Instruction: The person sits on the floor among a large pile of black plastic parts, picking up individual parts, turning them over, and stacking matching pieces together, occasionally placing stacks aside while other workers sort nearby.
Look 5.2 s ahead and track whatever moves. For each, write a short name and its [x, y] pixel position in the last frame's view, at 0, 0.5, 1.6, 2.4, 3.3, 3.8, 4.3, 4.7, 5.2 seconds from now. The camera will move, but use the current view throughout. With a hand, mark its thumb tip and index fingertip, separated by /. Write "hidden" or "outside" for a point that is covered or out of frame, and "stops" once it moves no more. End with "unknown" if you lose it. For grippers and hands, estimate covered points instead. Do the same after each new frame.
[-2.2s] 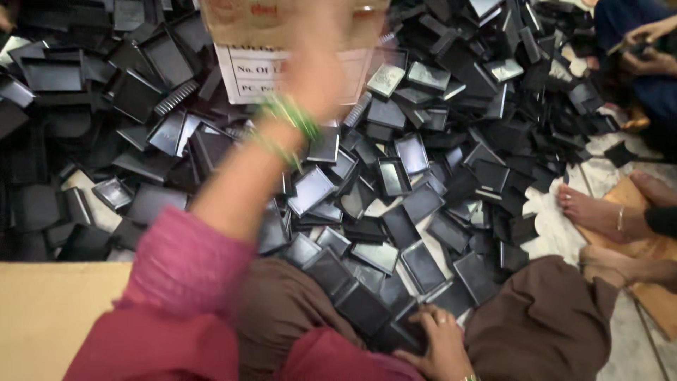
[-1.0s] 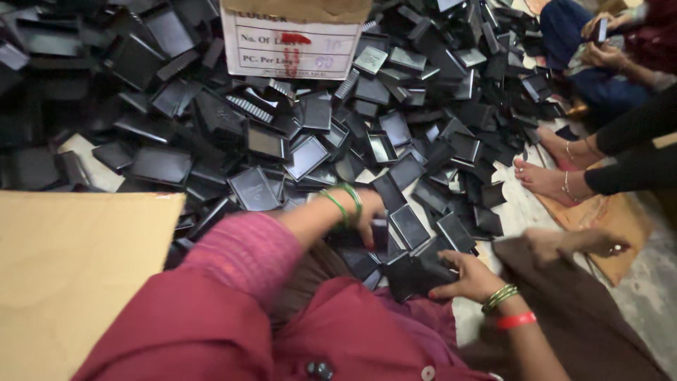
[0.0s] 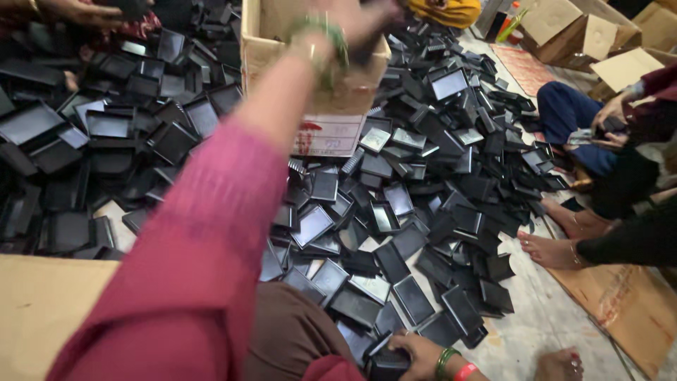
black plastic case: [388, 362] [431, 271] hidden hidden hidden hidden hidden hidden hidden
black plastic case: hidden [357, 343] [357, 343] [357, 343] [370, 363] [382, 368] hidden hidden hidden
black plastic case: hidden [391, 330] [391, 330] [412, 332] [402, 312] [452, 331] [434, 336] [440, 324] [447, 343]
black plastic case: hidden hidden [306, 292] [306, 292] [306, 292] [306, 292] [306, 292] [306, 292] [332, 284]
left hand: [414, 33]/[379, 19] [378, 286]/[372, 250] [377, 305]/[387, 279] [382, 324]/[369, 273] outside/[369, 350] outside/[382, 358] [356, 115]/[341, 59] [344, 205]/[353, 179] [345, 289]/[322, 272]
right hand: outside/[386, 349] [429, 271]/[423, 256] unknown

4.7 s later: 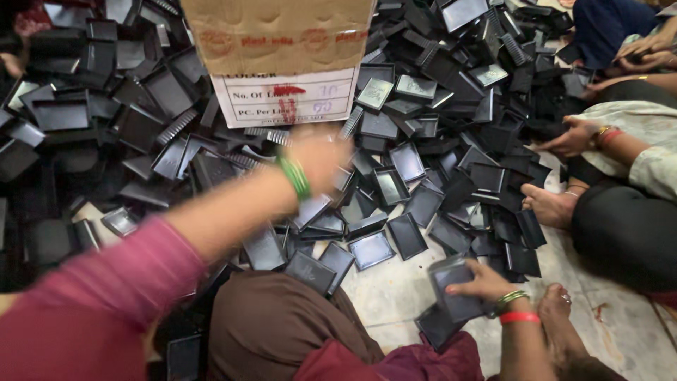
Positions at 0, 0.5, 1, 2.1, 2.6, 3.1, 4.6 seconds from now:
black plastic case: [457, 288] [465, 305] [451, 302] [414, 297] [423, 234] hidden hidden
black plastic case: [310, 273] [340, 253] [366, 261] [381, 276] [391, 216] hidden hidden
ribbed black plastic tray: hidden hidden hidden [286, 212] [286, 212] [286, 212] [274, 185]
left hand: [343, 174]/[350, 141] [355, 256]/[331, 239] [375, 278]/[359, 253] [395, 278]/[373, 266] [405, 214]/[377, 195] [282, 1]/[238, 0] [304, 171]/[243, 176]
right hand: [441, 289]/[441, 267] [456, 293]/[452, 290] [447, 287]/[455, 290] [420, 283]/[406, 282] [441, 218]/[424, 211] unknown

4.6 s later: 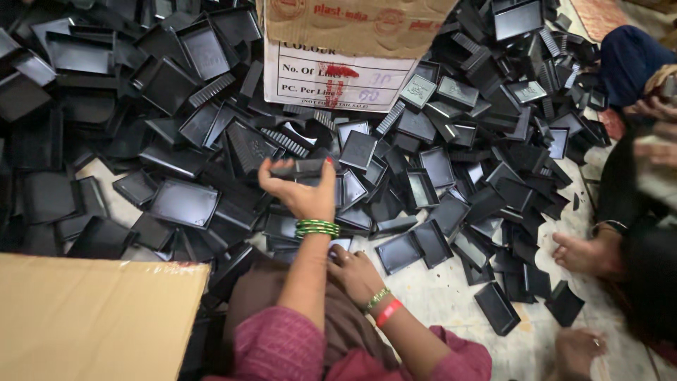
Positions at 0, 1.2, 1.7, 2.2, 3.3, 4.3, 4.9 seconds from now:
ribbed black plastic tray: [299, 169] [344, 168] [381, 211] [382, 205] hidden hidden hidden
glossy black plastic lid: [338, 250] [361, 201] [388, 204] [381, 200] [398, 249] [423, 334] [423, 334]
ribbed black plastic tray: hidden hidden hidden hidden hidden [389, 150] [415, 202]
left hand: [329, 160]/[265, 155] [358, 170]/[349, 155] [388, 180]/[392, 174] [372, 175]/[385, 184] [398, 195]/[374, 205] [382, 162]/[389, 149] [410, 188]/[420, 194]
right hand: [332, 275]/[320, 262] [367, 226]/[376, 180] [391, 196]/[406, 171] [389, 193]/[392, 173] [413, 255]/[411, 239] [454, 222]/[452, 209] [450, 205]/[449, 188]

